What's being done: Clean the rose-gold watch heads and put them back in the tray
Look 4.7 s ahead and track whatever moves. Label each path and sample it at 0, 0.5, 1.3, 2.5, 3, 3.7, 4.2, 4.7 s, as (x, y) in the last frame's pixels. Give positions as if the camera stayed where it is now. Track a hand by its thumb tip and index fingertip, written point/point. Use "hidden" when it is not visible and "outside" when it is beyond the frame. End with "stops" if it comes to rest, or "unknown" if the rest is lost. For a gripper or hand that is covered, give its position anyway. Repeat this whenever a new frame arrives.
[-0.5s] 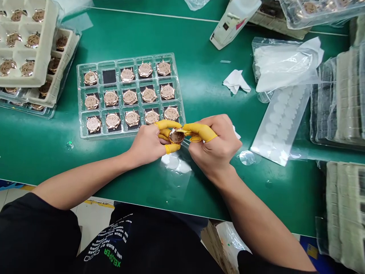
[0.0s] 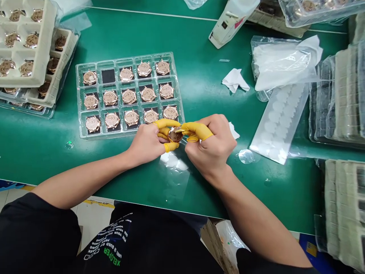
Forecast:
rose-gold watch head: (176, 135) (176, 134) (177, 133) hidden hidden (103, 81) stops
rose-gold watch head: (90, 77) (90, 77) (90, 77) (90, 77) (79, 64) (177, 134) (176, 133) (174, 137)
small yellow and white cleaning pad: (182, 131) (183, 132) (175, 144) hidden (207, 111) stops
small crumpled white cloth: (235, 81) (235, 81) (235, 81) (235, 81) (235, 81) (235, 81) (202, 112) (183, 138)
clear sheet of round stickers: (175, 161) (176, 162) (170, 163) (182, 162) (182, 161) (181, 159) (181, 157) (177, 166)
left hand: (178, 148)/(180, 128) (179, 148)/(180, 127) (178, 149)/(179, 127) (177, 146)/(176, 143) (176, 143)/(174, 138) (180, 147)/(181, 126) (180, 146)/(179, 125) (179, 147)/(181, 127)
right hand: (199, 135)/(189, 135) (201, 136)/(189, 133) (191, 147)/(179, 147) (101, 81)/(101, 75) (86, 79)/(85, 70) (184, 111)/(189, 104) (197, 108)/(200, 105) (182, 133)/(179, 133)

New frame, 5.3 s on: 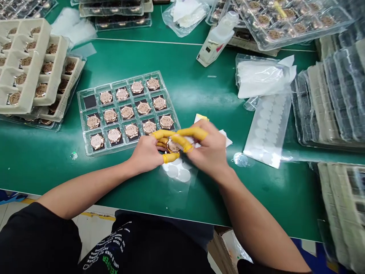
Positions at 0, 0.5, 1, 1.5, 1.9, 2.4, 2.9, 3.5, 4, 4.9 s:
rose-gold watch head: (174, 145) (178, 153) (179, 153) (175, 144) stops
small crumpled white cloth: (191, 141) (200, 123) stops
clear sheet of round stickers: (179, 170) (181, 167) (183, 163) (185, 160) (179, 160) (179, 161) (179, 161) (177, 161) (180, 163) (184, 162)
left hand: (178, 158)/(178, 138) (179, 161)/(182, 145) (181, 165)/(185, 146) (180, 159)/(178, 137) stops
right hand: (182, 137)/(181, 135) (186, 149)/(185, 147) (192, 141)/(189, 143) (200, 133)/(202, 135) (177, 144)/(181, 145) (177, 145)/(181, 145) (177, 144)/(180, 145) (178, 143)/(180, 142) (185, 136)/(188, 145) (198, 122)/(198, 123)

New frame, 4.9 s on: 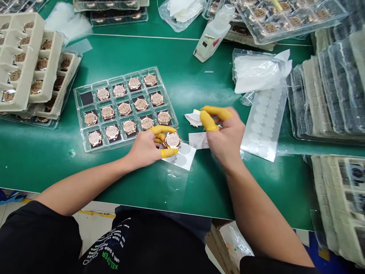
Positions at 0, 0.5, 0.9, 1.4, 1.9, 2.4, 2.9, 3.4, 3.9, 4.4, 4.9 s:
small yellow and white cleaning pad: hidden (197, 118) (211, 124) (185, 141) (179, 141) (185, 138) (179, 143) (177, 141) (179, 140) (175, 138) (174, 140)
small crumpled white cloth: (194, 119) (222, 103) (223, 107) stops
right hand: (194, 117)/(194, 118) (200, 119)/(203, 106) (199, 129)/(204, 126) (186, 141)/(189, 147) (184, 147)/(179, 146) (192, 140)/(182, 138) (190, 141)/(177, 140) (190, 139)/(178, 143) (185, 142)/(181, 141) (178, 140)/(175, 141) (189, 143)/(177, 145)

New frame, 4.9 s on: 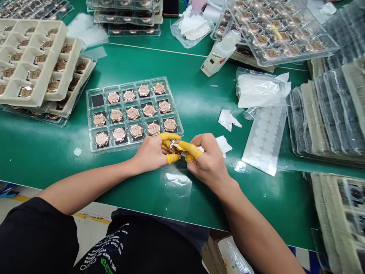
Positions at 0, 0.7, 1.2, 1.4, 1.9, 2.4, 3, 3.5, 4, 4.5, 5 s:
rose-gold watch head: (175, 146) (176, 148) (177, 148) (176, 148) (176, 146) (176, 147) (178, 147) (176, 146) (178, 146) (157, 98) (97, 103)
small yellow and white cleaning pad: (180, 147) (180, 150) (182, 158) (189, 148) (185, 149) (181, 145) (183, 145) (183, 147) (204, 118) hidden hidden
left hand: (180, 159)/(181, 141) (180, 160)/(180, 142) (181, 161)/(180, 142) (180, 159)/(180, 141) (179, 159)/(179, 140) (177, 158)/(180, 141) (179, 159)/(181, 141) (179, 158)/(181, 141) (182, 160)/(183, 139) (183, 158)/(183, 140) (180, 159)/(180, 155)
right hand: (195, 151)/(184, 152) (194, 152)/(181, 154) (195, 154)/(185, 159) (199, 149)/(190, 151) (201, 150)/(190, 152) (196, 147)/(185, 152) (198, 147)/(184, 147) (196, 146)/(185, 147) (203, 135)/(215, 115) (160, 106)/(159, 91) (110, 98)/(110, 97)

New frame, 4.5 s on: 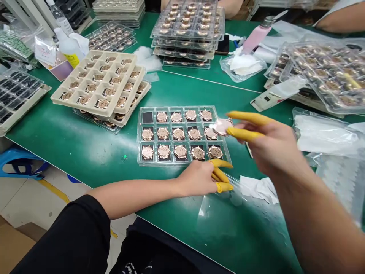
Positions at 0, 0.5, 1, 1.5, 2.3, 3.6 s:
rose-gold watch head: (222, 126) (148, 117) stops
clear sheet of round stickers: (232, 190) (231, 199) (232, 199) (233, 198) (230, 199) (231, 201)
left hand: (235, 191)/(231, 170) (228, 191)/(226, 185) (227, 191)/(227, 185) (229, 190)/(227, 187) (225, 190)/(221, 190) (225, 189)/(216, 191)
right hand: (221, 133)/(220, 119) (160, 114)/(158, 113) (164, 120)/(164, 119) (163, 120)/(164, 119) (157, 116)/(156, 115) (146, 118)/(150, 115)

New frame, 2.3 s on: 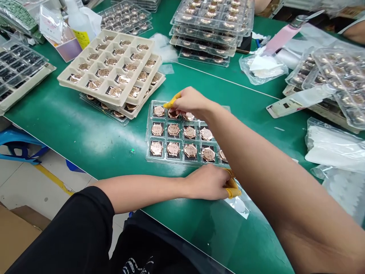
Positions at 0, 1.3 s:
right hand: (169, 111)/(169, 110) (157, 112)/(161, 109)

